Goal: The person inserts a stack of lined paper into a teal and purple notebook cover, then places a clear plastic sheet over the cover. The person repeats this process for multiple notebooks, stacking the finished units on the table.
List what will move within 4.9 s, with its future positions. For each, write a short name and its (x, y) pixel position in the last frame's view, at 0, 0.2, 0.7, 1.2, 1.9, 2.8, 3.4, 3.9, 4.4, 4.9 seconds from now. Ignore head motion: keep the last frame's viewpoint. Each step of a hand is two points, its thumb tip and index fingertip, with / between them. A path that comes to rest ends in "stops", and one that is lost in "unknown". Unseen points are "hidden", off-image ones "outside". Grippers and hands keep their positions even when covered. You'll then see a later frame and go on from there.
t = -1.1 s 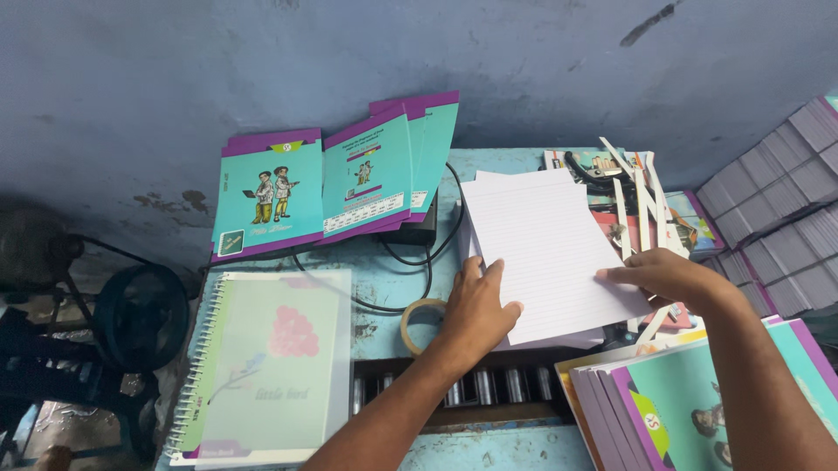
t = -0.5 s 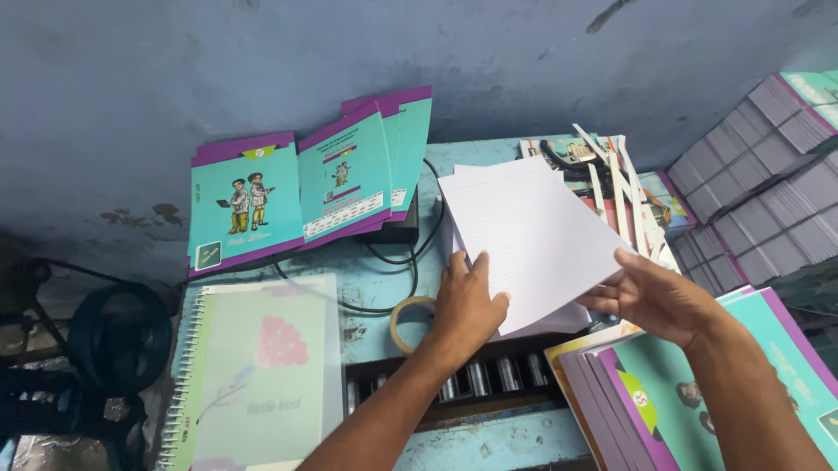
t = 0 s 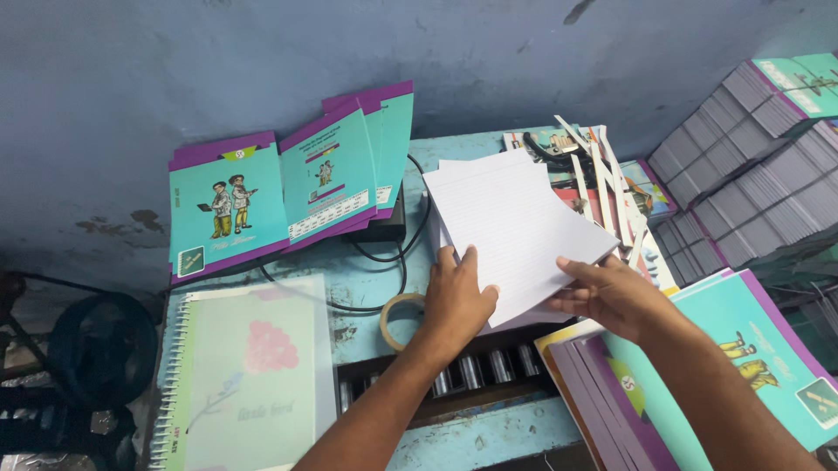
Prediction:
stack of lined paper: (515, 233) (516, 232) (560, 212) (564, 224) (517, 241) (511, 240) stops
left hand: (493, 290)/(466, 247) (497, 287)/(469, 249) (462, 231)/(441, 230) (420, 223)/(438, 243) (435, 262)/(433, 274) (452, 237)/(450, 250) (427, 260)/(408, 251) (289, 253)/(279, 234) (278, 260)/(273, 237) (269, 230)/(266, 228)
right hand: (562, 262)/(569, 260) (570, 262)/(580, 254) (634, 227)/(623, 219) (659, 208)/(641, 216) (581, 220)/(584, 219) (566, 215)/(594, 228) (575, 205)/(625, 186) (555, 176)/(560, 168) (495, 192)/(494, 185) (463, 200)/(463, 195)

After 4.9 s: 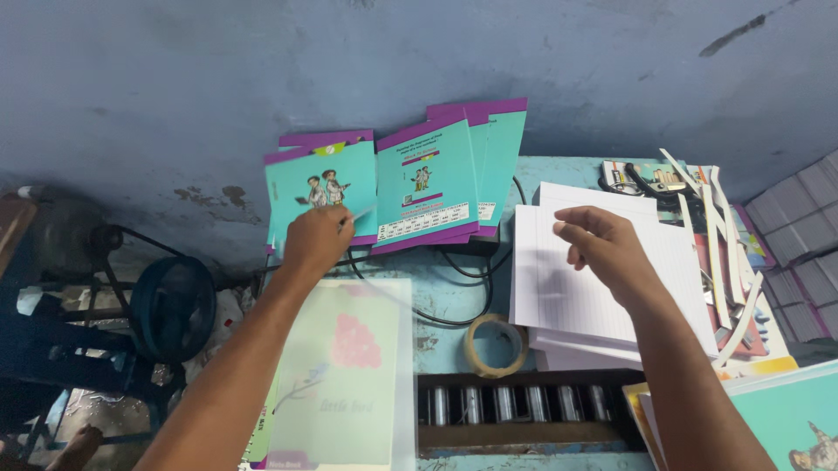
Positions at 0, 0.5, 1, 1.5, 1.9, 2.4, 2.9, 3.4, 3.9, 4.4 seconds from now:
teal and purple notebook cover: (322, 194) (370, 226) (440, 209) (567, 212) (613, 249) (595, 266) (589, 269) stops
left hand: (351, 224)/(349, 221) (425, 191)/(415, 192) (498, 167)/(475, 188) (448, 191)/(414, 168) (510, 239)/(502, 227) (510, 257)/(501, 242) (511, 255)/(504, 237) (511, 256)/(489, 243) (510, 255)/(493, 243) (501, 253)/(491, 255)
right hand: (559, 226)/(556, 219) (469, 222)/(469, 211) (484, 214)/(479, 209) (659, 225)/(639, 211) (696, 263)/(682, 248) (669, 276)/(678, 258) (660, 283)/(680, 256) (665, 281)/(678, 271) (661, 282)/(667, 286) (679, 266)/(683, 266)

